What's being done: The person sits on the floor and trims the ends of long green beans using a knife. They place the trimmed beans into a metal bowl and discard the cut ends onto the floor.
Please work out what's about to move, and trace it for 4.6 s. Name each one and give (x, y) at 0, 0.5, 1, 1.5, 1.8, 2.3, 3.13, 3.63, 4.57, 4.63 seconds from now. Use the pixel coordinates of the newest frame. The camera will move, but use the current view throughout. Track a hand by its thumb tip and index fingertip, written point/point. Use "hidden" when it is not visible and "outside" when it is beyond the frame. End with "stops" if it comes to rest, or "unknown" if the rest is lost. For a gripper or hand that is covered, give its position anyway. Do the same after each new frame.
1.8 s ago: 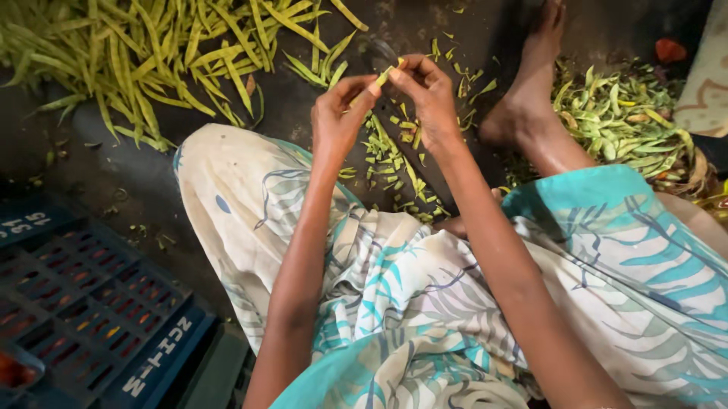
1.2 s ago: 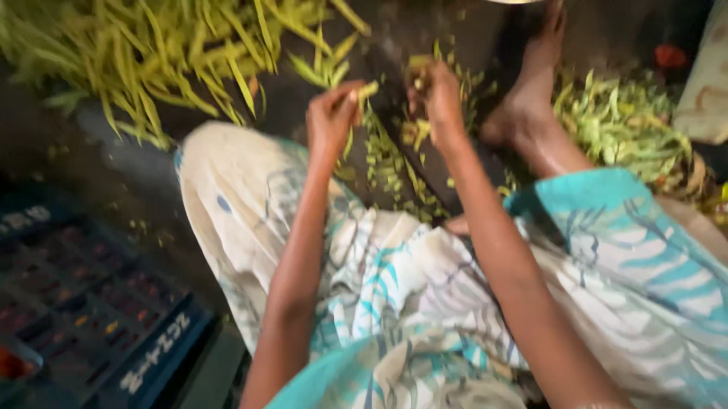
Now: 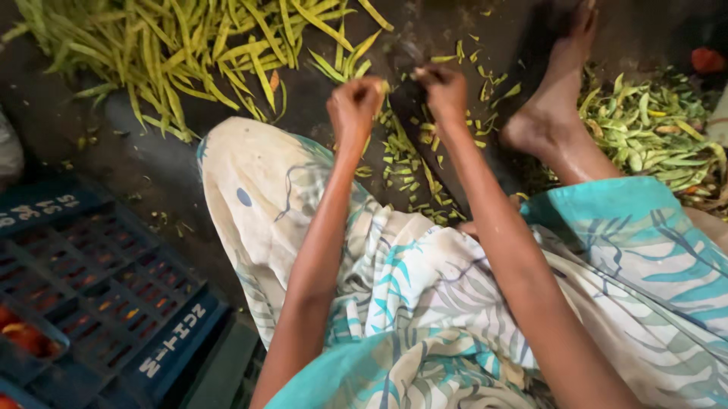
small green bean: hidden (358, 117) (400, 76) hidden hidden hidden hidden hidden hidden hidden
slender green bean: hidden (379, 96) (379, 96) (379, 96) (383, 97) (396, 63) (382, 89) hidden hidden hidden
left hand: (383, 91)/(380, 84) (352, 123)/(346, 116) (387, 82)/(387, 74) (379, 131)/(381, 119) (374, 105)/(369, 100) (383, 76)/(380, 68) (379, 89)/(380, 78) (334, 125)/(331, 121) (385, 88)/(384, 83) (391, 98)/(390, 95)
right hand: (420, 67)/(418, 70) (443, 84)/(437, 81) (412, 71)/(413, 71) (454, 70)/(444, 69) (439, 74)/(431, 74) (416, 59)/(414, 59) (421, 64)/(417, 62) (577, 5)/(547, 0) (411, 75)/(412, 63) (417, 76)/(418, 64)

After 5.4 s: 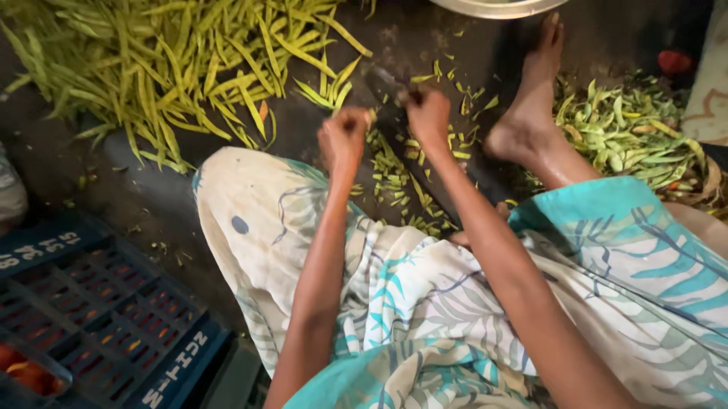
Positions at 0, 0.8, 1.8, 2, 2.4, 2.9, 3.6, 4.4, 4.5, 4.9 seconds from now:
green bean pod: (341, 97) (346, 112) (353, 108) (376, 104) (358, 110) (358, 97) (371, 93) hidden hidden hidden
green bean pod: hidden hidden hidden hidden hidden (309, 99) (309, 99) (352, 114) (366, 117) (368, 88)
left hand: (372, 123)/(372, 119) (338, 128)/(335, 120) (352, 105)/(349, 97) (367, 104)/(362, 93) (360, 102)/(360, 93) (354, 102)/(353, 98) (365, 95)/(366, 91) (341, 124)/(335, 120) (354, 128)/(349, 122) (361, 98)/(356, 91)
right hand: (401, 93)/(405, 89) outside (414, 97)/(422, 81) (396, 89)/(395, 87) (419, 80)/(411, 86) (388, 81)/(396, 85) (387, 83)/(389, 84) (436, 81)/(430, 73) (416, 101)/(414, 89) (387, 88)/(391, 78)

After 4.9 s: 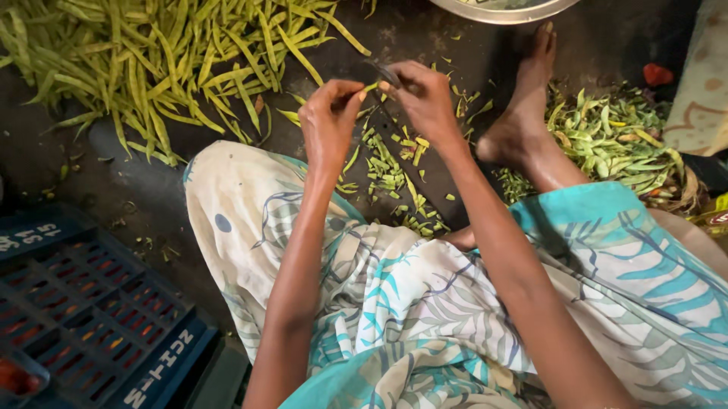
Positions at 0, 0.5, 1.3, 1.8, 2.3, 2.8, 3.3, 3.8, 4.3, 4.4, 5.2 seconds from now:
green bean pod: (370, 87) (372, 112) hidden hidden hidden hidden hidden hidden hidden hidden hidden
green bean pod: hidden (296, 114) (352, 115) (386, 121) (364, 133) (381, 103) hidden hidden hidden hidden hidden
green bean pod: (311, 101) (311, 101) (311, 101) (311, 101) (311, 101) (311, 101) (334, 112) (373, 89) (374, 102) (378, 107) (375, 87)
left hand: (362, 97)/(357, 90) (358, 121)/(358, 109) (345, 131)/(343, 124) (367, 126)/(361, 120) (358, 122)/(358, 117) (339, 100)/(340, 91) (331, 124)/(323, 122) (366, 95)/(363, 88) (363, 112)/(366, 102) (370, 109)/(371, 98) (367, 93)/(366, 88)
right hand: (387, 89)/(391, 79) (413, 111)/(406, 100) (448, 82)/(441, 74) (388, 125)/(389, 108) (397, 106)/(395, 96) (407, 97)/(409, 88) (431, 94)/(431, 88) (395, 85)/(392, 82) (404, 99)/(407, 90) (396, 96)/(396, 96) (385, 83)/(383, 85)

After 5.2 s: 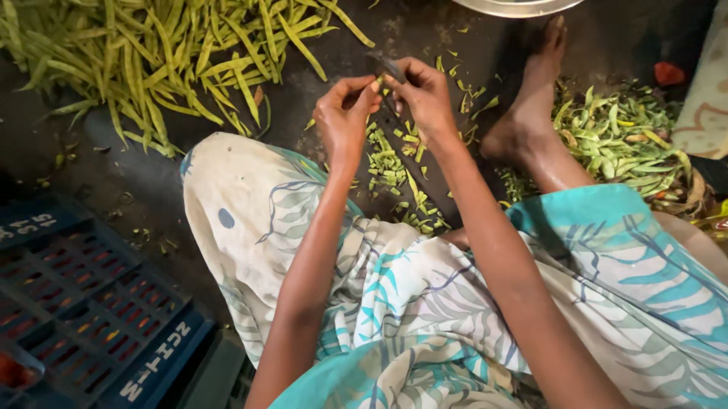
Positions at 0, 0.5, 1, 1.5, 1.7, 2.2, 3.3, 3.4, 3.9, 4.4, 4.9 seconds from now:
pointed green bean: hidden (339, 123) (383, 124) (364, 104) (372, 97) (385, 91) (372, 88) (376, 93) (378, 81) hidden hidden
left hand: (370, 87)/(369, 82) (328, 131)/(325, 124) (366, 129)/(362, 125) (362, 103)/(359, 98) (363, 111)/(366, 102) (370, 97)/(373, 89) (369, 92)/(370, 94) (372, 98)/(373, 95) (366, 91)/(366, 87) (333, 137)/(329, 124) (410, 224)/(422, 210)
right hand: (389, 78)/(387, 79) (516, 56)/(502, 44) (406, 107)/(405, 92) (399, 96)/(402, 88) (404, 112)/(407, 105) (392, 93)/(395, 86) (382, 81)/(380, 74) (383, 81)/(382, 78) (384, 83)/(386, 76) (512, 44)/(500, 38) (488, 82)/(489, 75)

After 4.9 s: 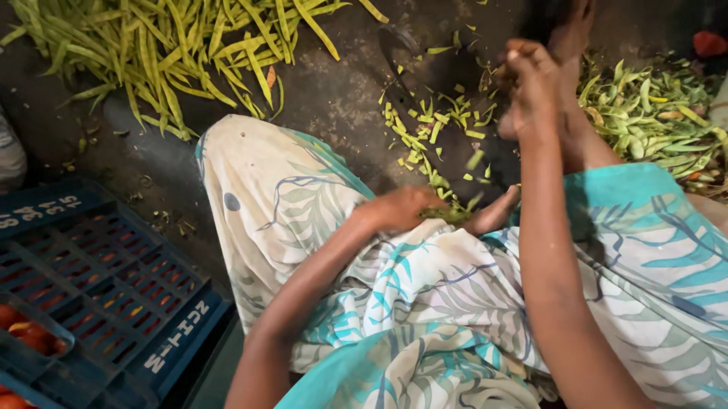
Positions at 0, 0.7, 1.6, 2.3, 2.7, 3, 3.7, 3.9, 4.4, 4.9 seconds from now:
bunch of long green beans: hidden hidden (285, 21) (262, 62) (293, 91) (307, 102) (317, 123) (317, 109) (312, 103) (307, 104)
left hand: (424, 206)/(437, 192) (345, 110)/(346, 100) (292, 40)/(290, 37) (261, 72)/(276, 62) (277, 79)/(297, 67) (289, 82)/(306, 72) (312, 89)/(327, 79) (296, 88)/(309, 78) (294, 83)/(311, 69) (298, 82)/(316, 69)
right hand: (509, 55)/(511, 48) (459, 83)/(468, 80) (457, 88)/(466, 79) (389, 144)/(388, 125) (366, 126)/(373, 122) (341, 143)/(337, 116) (351, 118)/(360, 108) (339, 136)/(343, 125) (353, 115)/(346, 109) (349, 122)/(350, 111)

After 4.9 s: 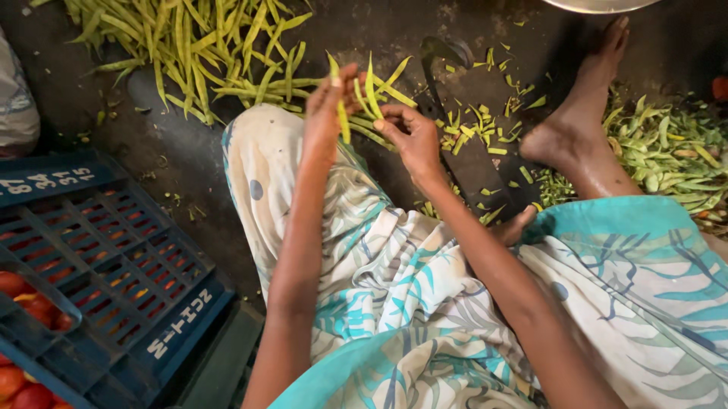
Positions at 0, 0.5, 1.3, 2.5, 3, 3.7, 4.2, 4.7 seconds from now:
bunch of long green beans: (340, 100) (337, 77) (339, 95) (344, 104) (295, 88) (287, 92) (304, 82) (363, 95)
left hand: (336, 77)/(353, 67) (342, 82)/(345, 62) (342, 80)/(354, 70) (349, 96)/(360, 91) (310, 78)/(314, 68) (289, 75)/(292, 61) (310, 74)/(312, 60) (366, 90)/(380, 79)
right hand: (379, 123)/(380, 112) (399, 121)/(402, 116) (383, 113)/(384, 108) (395, 112)/(400, 98) (391, 119)/(384, 109) (393, 116)/(389, 91) (399, 110)/(393, 96) (383, 111)/(385, 111)

